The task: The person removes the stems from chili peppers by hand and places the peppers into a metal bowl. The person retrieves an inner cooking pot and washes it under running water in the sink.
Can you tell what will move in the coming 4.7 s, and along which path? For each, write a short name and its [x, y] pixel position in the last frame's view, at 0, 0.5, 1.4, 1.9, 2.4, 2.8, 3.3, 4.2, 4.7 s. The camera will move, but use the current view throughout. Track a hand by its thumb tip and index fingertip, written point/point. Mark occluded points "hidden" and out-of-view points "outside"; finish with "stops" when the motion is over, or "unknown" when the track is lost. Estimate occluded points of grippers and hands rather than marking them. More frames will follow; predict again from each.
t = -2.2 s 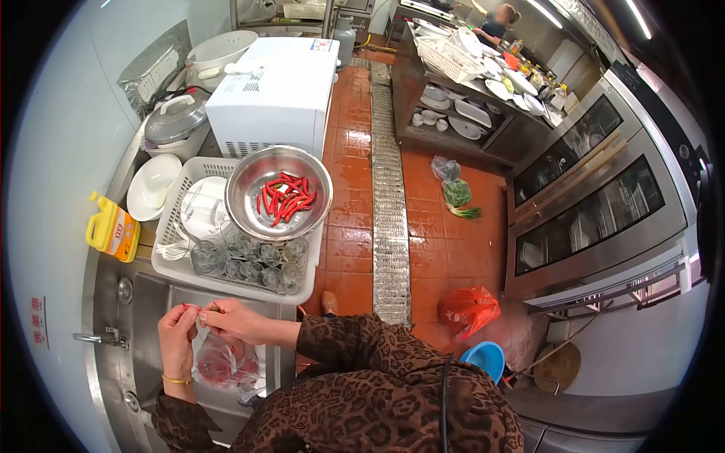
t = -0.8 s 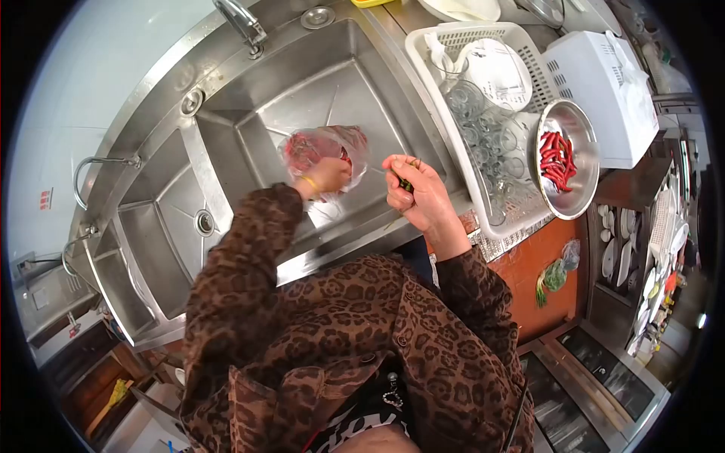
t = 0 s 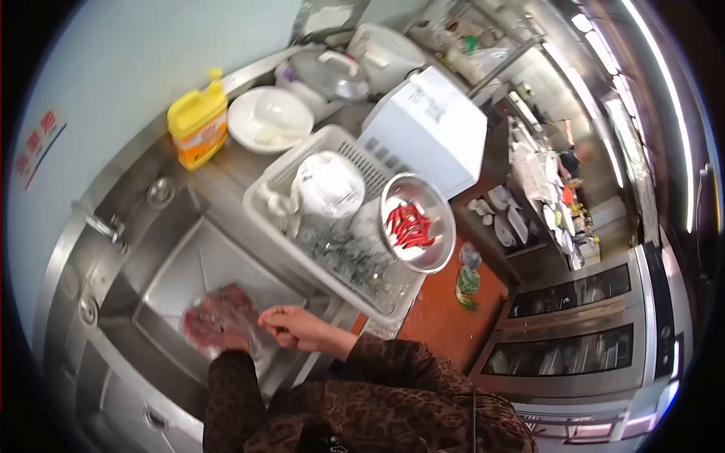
handful of red chili peppers: hidden hidden [202, 337] [211, 349] [216, 360] [224, 353] [226, 356] [249, 359] [238, 374]
bunch of green chili stems: [278, 330] [278, 335] [258, 347] [253, 347] [248, 348] hidden hidden hidden hidden
left hand: [244, 321]/[232, 319] [240, 338]/[237, 339] [220, 346]/[221, 342] [209, 345]/[210, 343] [212, 351]/[213, 345] [226, 348]/[225, 340] [234, 352]/[233, 346] [245, 344]/[248, 342] [234, 362]/[237, 359]
right hand: [267, 321]/[262, 323] [266, 327]/[262, 330] [242, 336]/[240, 341] [225, 336]/[222, 336] [231, 344]/[240, 355] [241, 352]/[251, 360] [253, 356]/[263, 363] [413, 235]/[412, 227] [281, 351]/[286, 348]

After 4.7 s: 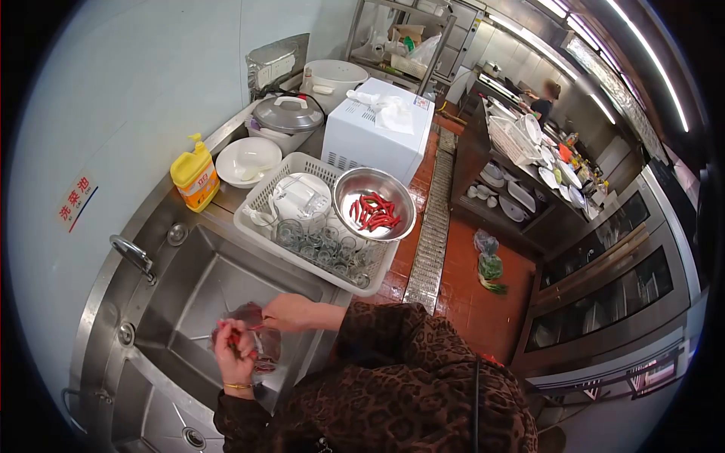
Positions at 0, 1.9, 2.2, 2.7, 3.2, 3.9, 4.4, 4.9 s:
handful of red chili peppers: [232, 339] [243, 319] [256, 313] [251, 314] [236, 325] [239, 333] [248, 334] [243, 318]
bunch of green chili stems: hidden hidden [281, 290] [275, 308] [269, 324] hidden hidden hidden
red chili pepper: hidden [250, 308] [264, 298] hidden hidden hidden hidden hidden
red chili pepper: hidden hidden hidden hidden [253, 335] [251, 324] [256, 321] [261, 318]
left hand: [229, 329]/[230, 325] [245, 323]/[249, 322] [260, 308]/[262, 307] [245, 297]/[249, 296] [227, 308]/[231, 307] [241, 326]/[245, 319] [252, 330]/[256, 330] [247, 312]/[250, 312]
right hand: [267, 319]/[274, 320] [268, 306]/[262, 308] [271, 297]/[266, 302] [368, 191]/[368, 189] [265, 330]/[269, 335] [268, 330]/[274, 337] [255, 344]/[262, 347] [268, 315]/[271, 322]

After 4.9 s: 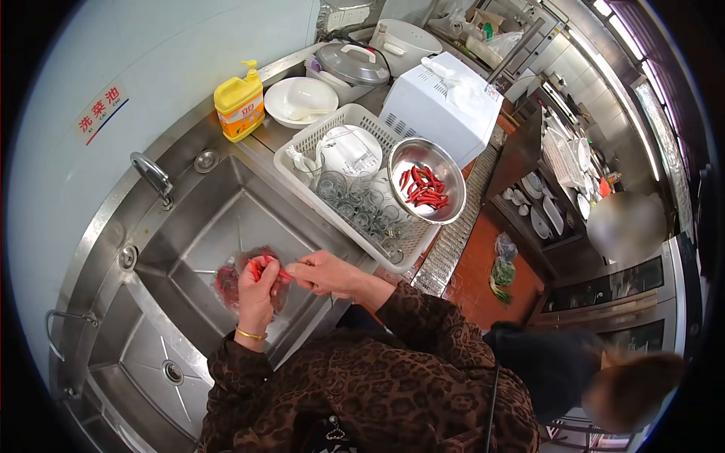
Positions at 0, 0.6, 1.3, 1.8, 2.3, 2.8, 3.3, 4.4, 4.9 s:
handful of red chili peppers: [264, 270] [264, 275] [265, 287] [264, 288] [267, 295] [247, 284] [276, 280] [266, 294] [257, 292]
bunch of green chili stems: hidden [432, 190] [272, 277] [278, 265] [286, 273] [295, 283] [313, 272] hidden hidden
red chili pepper: [284, 274] [419, 172] hidden hidden hidden hidden hidden hidden hidden
left hand: [269, 264]/[273, 265] [261, 257]/[267, 259] [251, 274]/[260, 267] [250, 278]/[256, 273] [261, 281]/[264, 281] [247, 274]/[252, 276] [281, 270]/[287, 268] [256, 282]/[267, 273] [242, 271]/[254, 261]
right hand: [294, 273]/[295, 281] [425, 173]/[419, 175] [265, 281]/[264, 279] [269, 274]/[276, 280] [274, 287]/[279, 287] [280, 272]/[280, 281] [303, 277]/[302, 282] [272, 302]/[273, 299] [266, 294]/[267, 299]

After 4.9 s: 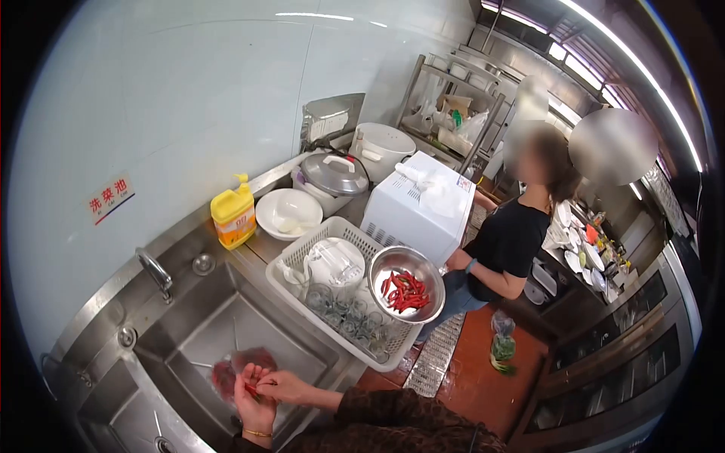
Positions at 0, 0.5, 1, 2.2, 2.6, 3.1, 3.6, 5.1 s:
handful of red chili peppers: [254, 388] [259, 385] [243, 387] [251, 392] [252, 390] [278, 400] [268, 396] [239, 374]
bunch of green chili stems: hidden [273, 380] hidden hidden hidden hidden [292, 382] [277, 373]
left hand: [240, 370]/[251, 362] [253, 378]/[258, 375] [238, 383]/[243, 381] [233, 382]/[246, 385] [230, 381]/[243, 386] [251, 378]/[260, 380] [244, 378]/[252, 372] [218, 367]/[235, 352]
right hand: [262, 391]/[263, 395] [270, 380]/[275, 384] [264, 378]/[272, 385] [257, 402]/[267, 411] [268, 400]/[276, 407] [280, 392]/[284, 400] [281, 388]/[284, 394] [264, 377]/[263, 377]

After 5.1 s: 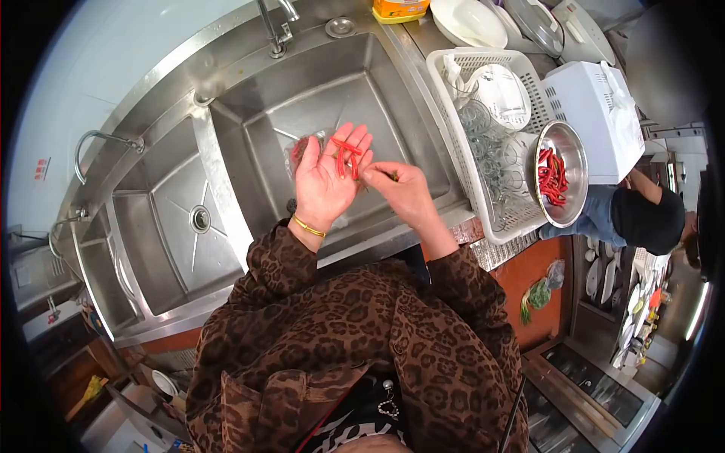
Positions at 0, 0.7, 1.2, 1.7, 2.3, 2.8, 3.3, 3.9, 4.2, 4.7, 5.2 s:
handful of red chili peppers: [346, 156] [348, 166] [326, 171] [337, 176] [347, 186] [430, 192] [546, 150] [549, 178] stops
bunch of green chili stems: [390, 176] [366, 173] [372, 177] [362, 186] [435, 195] [492, 204] [550, 251] [579, 257] [554, 264] [521, 272] [497, 276]
left hand: [316, 139]/[349, 127] [337, 163]/[346, 156] [310, 161]/[323, 152] [310, 161]/[341, 151] [334, 176]/[356, 170] [461, 181]/[473, 181] [586, 167]/[588, 166] [579, 164]/[575, 158] [550, 179]/[547, 174] [545, 268]/[547, 267] [467, 298]/[470, 297]
right hand: [371, 173]/[367, 173] [349, 174]/[358, 179] [360, 160]/[361, 169] [350, 178]/[344, 178] [371, 198]/[379, 193] [490, 204]/[490, 204] [547, 259]/[538, 259] [574, 260]/[573, 271] [579, 255]/[577, 265] [583, 269]/[581, 277] [505, 268]/[504, 268]

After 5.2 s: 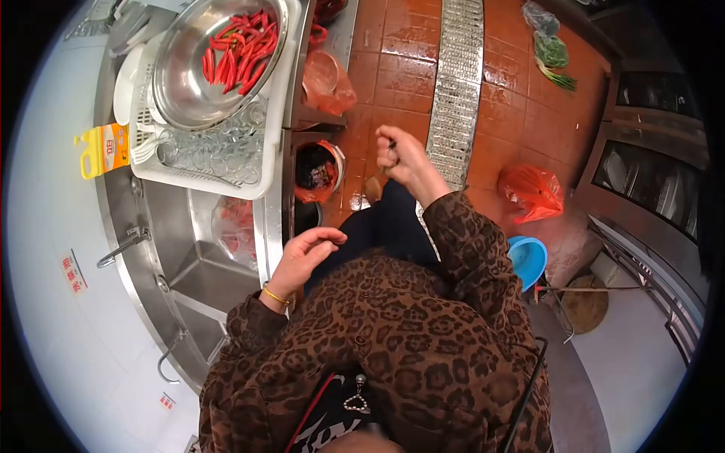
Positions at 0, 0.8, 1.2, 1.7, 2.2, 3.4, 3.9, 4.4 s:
left hand: [328, 246]/[340, 235] [309, 265]/[315, 256] [317, 255]/[326, 243] [415, 152]/[424, 135] [459, 84]/[461, 84] [113, 47]/[131, 25] [127, 5]/[125, 1] [126, 1]/[126, 0]
right hand: [388, 126]/[385, 130] [305, 169]/[315, 169] [299, 160]/[308, 152] [348, 136]/[352, 124] [463, 96]/[462, 94] [453, 53]/[427, 40] [437, 11]/[429, 4] [401, 4]/[399, 1]

